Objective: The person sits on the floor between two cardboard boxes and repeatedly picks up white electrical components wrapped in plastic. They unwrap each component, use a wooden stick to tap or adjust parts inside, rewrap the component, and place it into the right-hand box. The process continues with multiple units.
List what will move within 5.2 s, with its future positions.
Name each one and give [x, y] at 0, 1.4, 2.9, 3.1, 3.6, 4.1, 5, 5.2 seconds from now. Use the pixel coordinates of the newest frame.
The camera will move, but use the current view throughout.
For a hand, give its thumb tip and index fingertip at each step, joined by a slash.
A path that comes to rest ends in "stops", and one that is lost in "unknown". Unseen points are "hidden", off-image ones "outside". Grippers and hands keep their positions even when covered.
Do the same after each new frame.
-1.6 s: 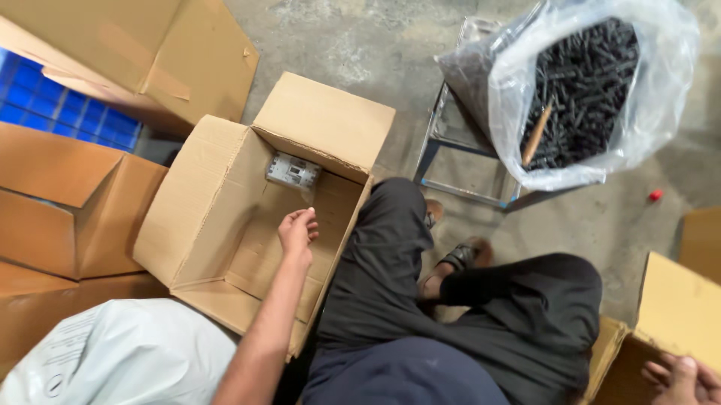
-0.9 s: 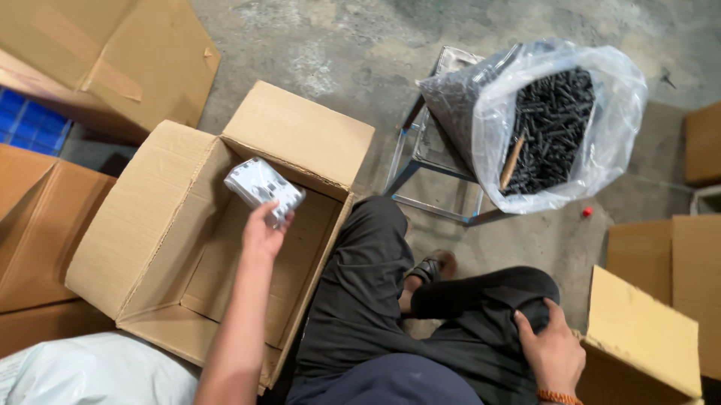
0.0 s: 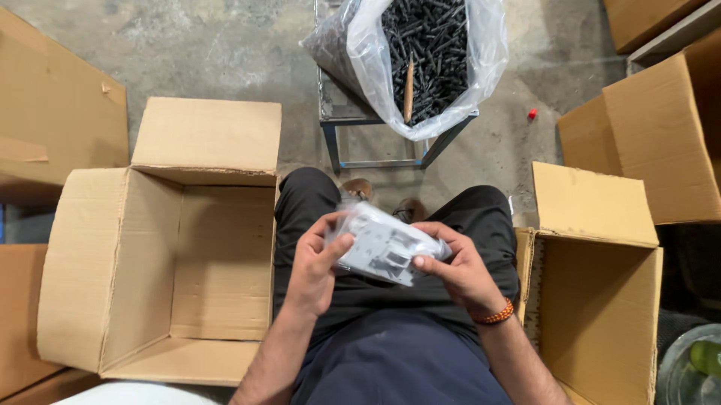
white electrical component: [381, 246] [369, 260] [400, 255] [401, 254] [402, 248] [400, 275] [349, 235] [345, 236]
small clear plastic bag: [381, 244] [373, 259] [401, 252] [400, 248] [383, 236] [320, 275] [356, 288] [353, 290]
left hand: [354, 243]/[353, 218] [354, 278]/[355, 247] [350, 243]/[359, 236] [337, 228]/[343, 224] [324, 224]/[328, 231] [271, 217]/[282, 237] [357, 280]/[371, 232] [357, 281]/[369, 229]
right hand: [416, 260]/[409, 235] [408, 267]/[415, 241] [430, 251]/[424, 237] [436, 248]/[431, 235] [438, 249]/[435, 237] [438, 259]/[426, 240] [431, 74]/[434, 65] [437, 68]/[433, 55]

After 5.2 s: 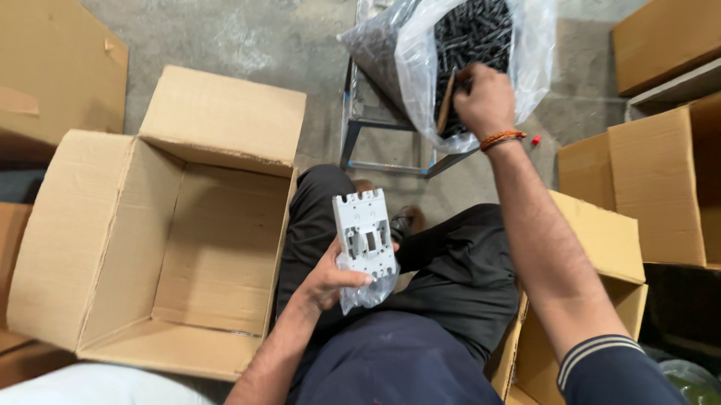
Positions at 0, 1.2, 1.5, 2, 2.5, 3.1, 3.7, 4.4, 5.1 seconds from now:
pointed wooden stick: [446, 102] [446, 102] [446, 102] [446, 97] [445, 223] [423, 249] [406, 258] [421, 251] [467, 98]
right hand: [465, 87]/[463, 74] [393, 263]/[387, 250] [396, 244]/[400, 237] [442, 120]/[451, 122] [473, 212]/[473, 207] [434, 247]/[443, 238] [411, 264]/[400, 243] [418, 246]/[430, 239] [443, 175]/[450, 150]

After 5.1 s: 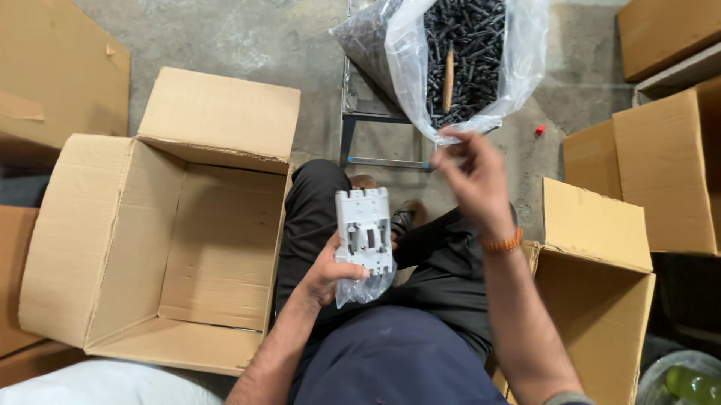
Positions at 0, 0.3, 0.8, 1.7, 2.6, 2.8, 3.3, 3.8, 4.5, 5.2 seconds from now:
white electrical component: [365, 234] [394, 277] [438, 234] [440, 268] [450, 276] [463, 276] [462, 238] [445, 239] [423, 234] [377, 260]
small clear plastic bag: [363, 288] [365, 316] [364, 261] [410, 218] [394, 203] [400, 212] [400, 228] [407, 206] [426, 228] [377, 260]
left hand: [363, 276]/[379, 230] [384, 310]/[405, 270] [357, 232]/[359, 203] [361, 200]/[340, 185] [377, 198]/[375, 192] [385, 202]/[383, 196] [391, 207]/[386, 202] [423, 227]/[415, 232] [435, 241]/[433, 244] [380, 275]/[373, 261]
right hand: [432, 160]/[438, 134] [404, 278]/[384, 242] [455, 254]/[461, 224] [433, 267]/[426, 240] [453, 284]/[452, 252] [467, 271]/[476, 251] [480, 270]/[495, 235] [469, 251]/[477, 225] [441, 271]/[452, 224] [394, 265]/[385, 233]

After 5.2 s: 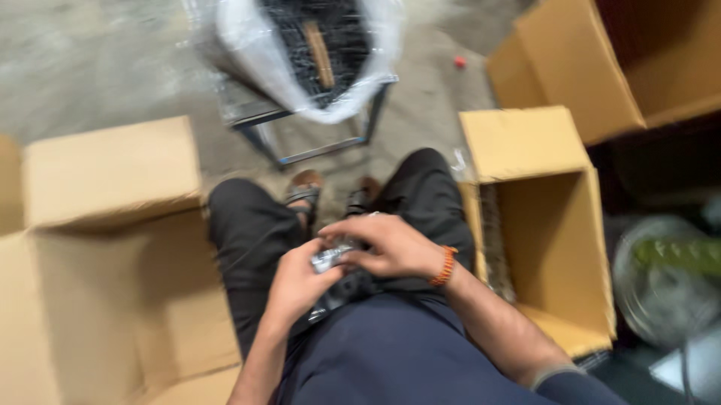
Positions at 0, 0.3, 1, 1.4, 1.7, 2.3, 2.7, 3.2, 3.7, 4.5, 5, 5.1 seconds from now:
white electrical component: [333, 259] [350, 263] [496, 304] [474, 304] [461, 299] hidden hidden hidden hidden hidden hidden hidden
small clear plastic bag: [333, 259] [350, 263] [496, 304] [474, 304] [461, 299] hidden hidden hidden hidden hidden hidden hidden
flat cardboard divider sheet: [180, 298] [180, 298] [180, 298] [180, 298] [180, 298] [180, 298] [180, 298] [206, 287] [214, 287] [175, 309] [134, 171] [332, 135]
left hand: [346, 270]/[336, 258] [359, 279]/[355, 259] [243, 242]/[234, 242] [251, 237]/[249, 234] [258, 233]/[263, 229] [302, 218]/[298, 220] [203, 242]/[193, 243] [202, 292]/[144, 315] [193, 282]/[155, 308] [122, 320]/[93, 333] [38, 353]/outside [209, 270]/[170, 269]
right hand: [346, 260]/[327, 232] [374, 277]/[363, 254] [503, 294]/[513, 299] [472, 307]/[474, 304] [462, 307]/[467, 289] [474, 278]/[476, 282] [513, 172]/[514, 174] [406, 189]/[421, 192] [411, 189]/[422, 191] [405, 185]/[416, 187] [464, 243]/[450, 195] [511, 234]/[508, 188]

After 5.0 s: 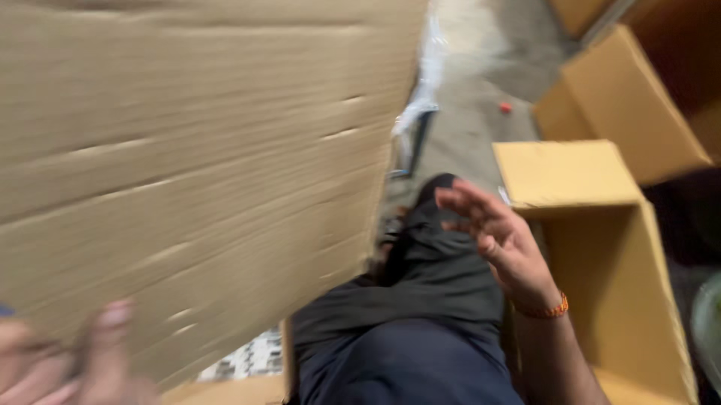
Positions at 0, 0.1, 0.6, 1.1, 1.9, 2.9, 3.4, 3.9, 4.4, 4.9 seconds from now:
flat cardboard divider sheet: [203, 163] [352, 134] outside [700, 289] [612, 247] [547, 271] [527, 279] [523, 275] hidden hidden
plastic-wrapped white electrical component: hidden hidden hidden hidden hidden hidden hidden hidden [253, 317] [286, 305]
left hand: [128, 299]/[89, 298] [253, 248]/[223, 247] [382, 223]/[365, 198] [355, 218]/[343, 215] [341, 215]/[330, 213] [346, 220]/[335, 220] [339, 226]/[326, 227] [382, 209]/[375, 209] [299, 264]/[295, 264] [290, 300]/[267, 303]
right hand: [484, 239]/[469, 196] [530, 229]/[526, 186] outside outside [628, 283]/[628, 281] [596, 277]/[607, 273] [490, 291]/[517, 256] [497, 275]/[510, 246] [574, 212]/[574, 207] [412, 253]/[409, 252]

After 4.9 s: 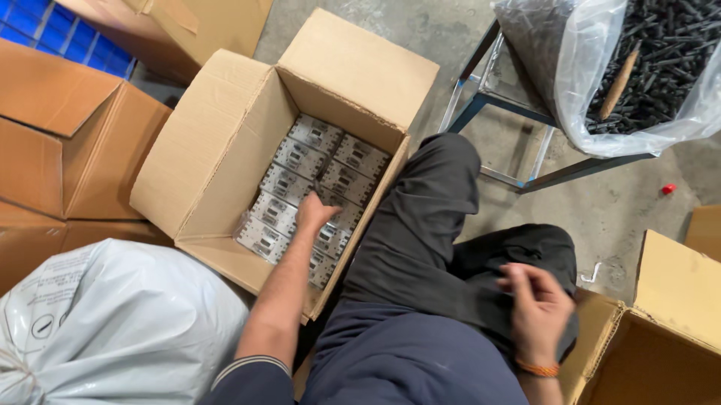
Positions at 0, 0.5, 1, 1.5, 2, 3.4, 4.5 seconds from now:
plastic-wrapped white electrical component: [336, 211] [331, 203] [486, 269] [574, 313] [567, 259] [552, 278] [571, 294]
left hand: [341, 210]/[319, 197] [340, 212]/[321, 198] [454, 251]/[449, 226] [537, 231]/[533, 214] [528, 229]/[540, 217] [524, 212]/[534, 235] [527, 223]/[524, 228]
right hand: [518, 270]/[513, 265] [509, 261]/[503, 258] [559, 309]/[543, 259] [584, 330]/[573, 307] [528, 279]/[548, 255] [588, 322]/[571, 306] [596, 325]/[588, 308]

